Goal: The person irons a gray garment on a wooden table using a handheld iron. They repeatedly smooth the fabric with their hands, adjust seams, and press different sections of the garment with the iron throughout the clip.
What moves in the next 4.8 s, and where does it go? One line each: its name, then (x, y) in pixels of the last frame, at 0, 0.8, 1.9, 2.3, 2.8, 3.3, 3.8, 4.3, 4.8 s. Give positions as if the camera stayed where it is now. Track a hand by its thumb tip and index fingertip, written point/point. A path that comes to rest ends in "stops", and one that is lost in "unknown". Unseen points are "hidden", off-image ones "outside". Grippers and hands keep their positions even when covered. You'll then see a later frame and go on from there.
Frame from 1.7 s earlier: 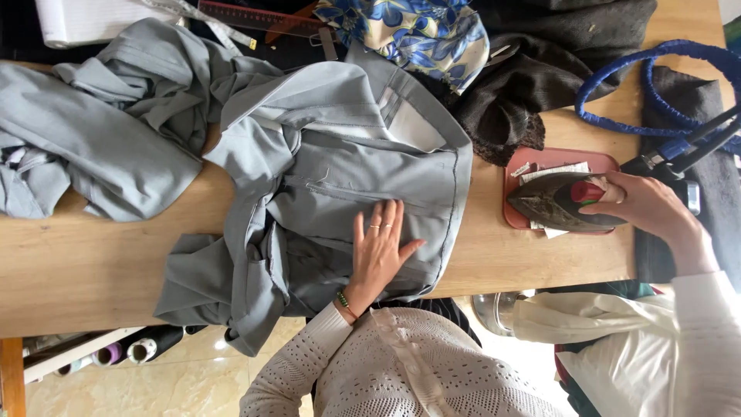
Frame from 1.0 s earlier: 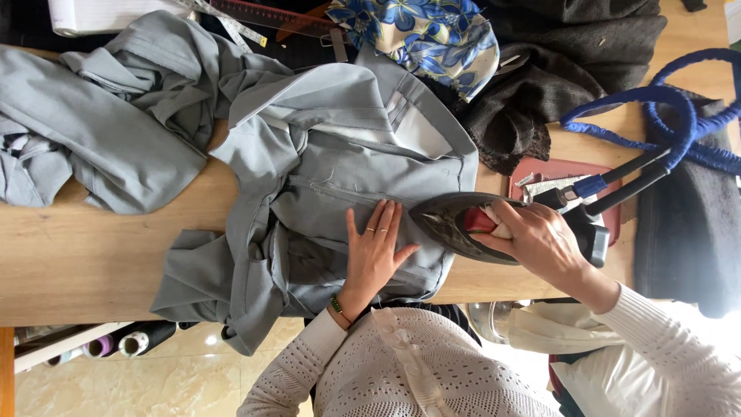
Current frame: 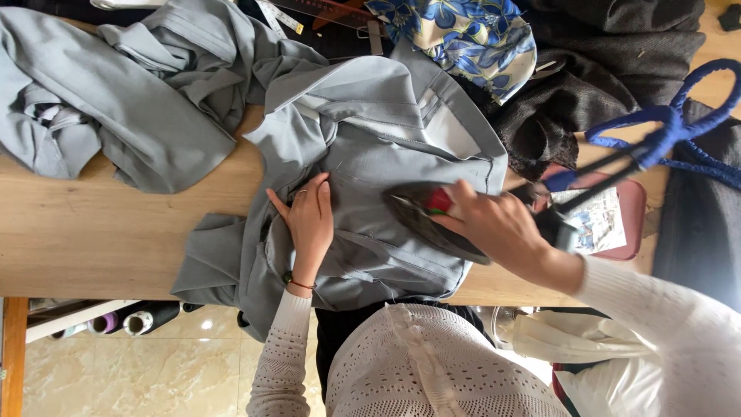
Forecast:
steam iron with red handle and blue hose: (449, 220) (377, 190) (430, 216) (394, 197) (508, 235) (598, 250) (652, 246) stops
gray garment with white lining: (353, 191) (348, 195) (352, 195) (352, 200) (367, 193) (372, 186) (371, 197) (411, 200) (429, 196)
left hand: (326, 184)/(327, 176) (294, 174)/(303, 165) (320, 199)/(314, 200) (267, 187)/(259, 177) (357, 221)/(350, 211) (416, 291)/(407, 261) (390, 261)/(391, 253) (456, 277)/(457, 264) (340, 173)/(319, 173)
right hand: (434, 222)/(462, 199) (351, 187)/(381, 169) (419, 213)/(448, 196) (373, 186)/(403, 170) (498, 241)/(524, 226) (595, 231)/(616, 222) (577, 186)/(565, 182) (533, 160)/(539, 159) (558, 172)/(559, 176)

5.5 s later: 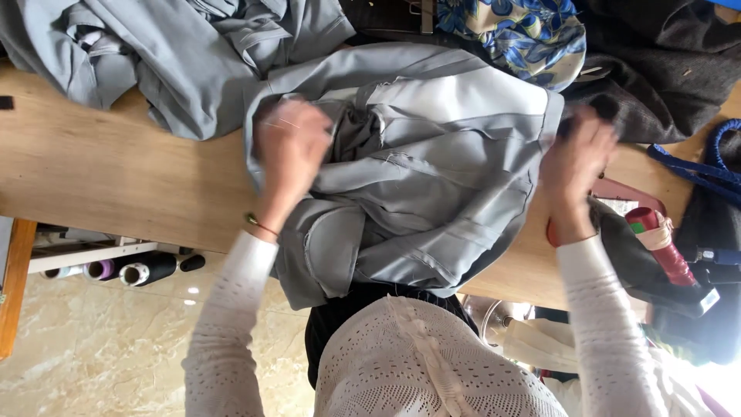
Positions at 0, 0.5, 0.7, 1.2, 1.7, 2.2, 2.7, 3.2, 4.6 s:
gray garment with white lining: (405, 174) (398, 175) (394, 176) (429, 180) (415, 194) (425, 189) (425, 191) (441, 177) (440, 134)
small metal thread snips: (591, 71) (591, 71) (591, 71) (591, 71) (591, 71) (591, 71) (610, 89) (501, 196) (554, 125)
left hand: (321, 128)/(328, 130) (379, 169)/(378, 162) (377, 167)/(381, 165) (417, 233)/(403, 229) (392, 216)/(391, 219) (418, 202)/(411, 205) (433, 177)/(429, 184) (451, 183)/(447, 189) (473, 110)/(477, 114)
right hand: (557, 137)/(583, 112) (413, 166)/(413, 165) (429, 169)/(426, 178) (470, 256)/(462, 262) (461, 227)/(454, 232) (579, 100)/(573, 91) (571, 82)/(573, 109) (448, 235)/(458, 209) (514, 151)/(506, 160)

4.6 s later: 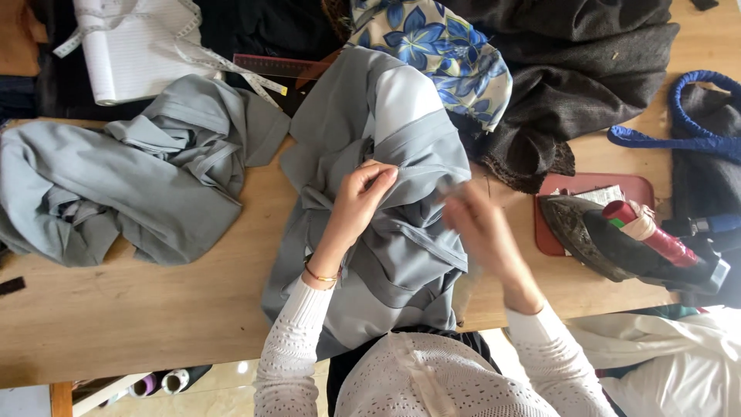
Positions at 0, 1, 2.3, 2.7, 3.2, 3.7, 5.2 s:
small metal thread snips: (449, 191) (421, 191) (441, 182) (441, 188) (421, 198) (424, 196) (439, 192)
left hand: (396, 174)/(403, 174) (397, 177)/(402, 179) (415, 203)/(425, 205) (406, 182)/(409, 183) (403, 190)/(407, 186) (404, 191)/(408, 188) (406, 189)/(411, 193)
right hand: (446, 200)/(443, 209) (418, 201)/(425, 213) (428, 182)/(441, 178) (430, 197)/(432, 177) (421, 206)/(416, 172) (421, 205)/(416, 175) (407, 188)/(414, 182)

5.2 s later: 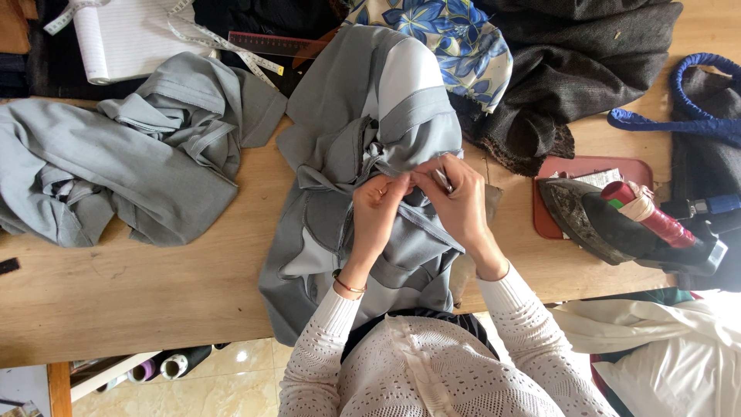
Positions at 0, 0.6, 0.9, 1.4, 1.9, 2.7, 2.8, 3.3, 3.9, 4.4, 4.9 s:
small metal thread snips: (441, 178) (492, 122) (455, 167) (435, 183) (430, 183) (443, 174) (448, 172) (451, 169) (436, 186) (438, 162) (417, 202)
left hand: (407, 177)/(412, 181) (381, 171)/(389, 176) (410, 187)/(406, 166) (400, 167)/(404, 170) (404, 169)/(407, 169) (405, 170)/(409, 173) (406, 170)/(409, 173) (403, 170)/(408, 176) (402, 167)/(405, 179) (409, 178)/(403, 168) (393, 193)/(392, 193)
right hand: (408, 175)/(415, 169) (480, 130)/(496, 134) (426, 179)/(431, 168) (427, 189)/(432, 205) (423, 186)/(429, 205) (405, 186)/(423, 166) (413, 173)/(426, 169) (420, 173)/(429, 174) (403, 183)/(414, 185) (409, 181)/(427, 180) (425, 202)/(410, 174)

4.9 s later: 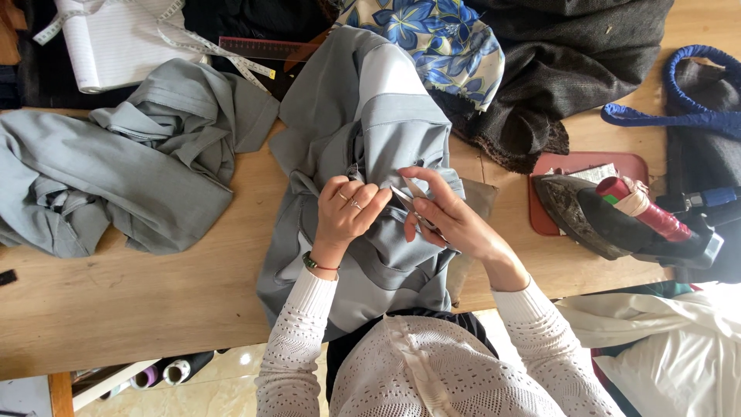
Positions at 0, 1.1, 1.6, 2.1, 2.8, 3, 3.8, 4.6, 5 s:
small metal thread snips: (411, 200) (440, 165) (447, 171) (443, 149) (417, 186) (417, 189) (438, 166) (481, 128) (427, 169)
left hand: (387, 192)/(386, 192) (388, 187)/(390, 182) (392, 195)/(398, 188) (398, 181)/(399, 181) (378, 168)/(384, 182) (378, 167)/(381, 187) (379, 169)/(384, 186) (373, 169)/(381, 170) (374, 172)/(382, 177)
right hand: (419, 200)/(403, 172) (413, 172)/(420, 170) (414, 188)/(424, 185) (443, 155)/(444, 150) (421, 185)/(408, 155) (419, 187)/(405, 159) (420, 162)/(423, 166) (465, 140)/(467, 141) (400, 179)/(406, 167)

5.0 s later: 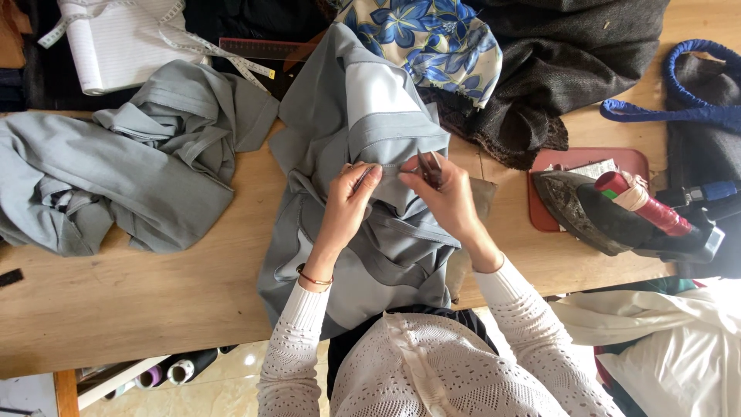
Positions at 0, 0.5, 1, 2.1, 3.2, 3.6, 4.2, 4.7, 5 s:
small metal thread snips: (430, 169) (438, 171) (448, 156) (397, 196) (421, 172) (474, 122) (426, 168) (392, 189) (418, 176)
left hand: (376, 173)/(384, 178) (379, 170)/(384, 180) (378, 170)/(382, 185) (373, 177)/(371, 196) (381, 178)/(371, 198) (367, 192)/(374, 172) (369, 174)/(379, 174) (369, 173)/(381, 177) (368, 173)/(381, 179)
right hand: (402, 179)/(408, 168) (413, 169)/(412, 162) (427, 155)/(422, 162) (399, 198)/(387, 174) (399, 173)/(402, 185) (459, 136)/(466, 133) (422, 175)/(416, 155) (402, 194)/(392, 170) (399, 187)/(404, 167)

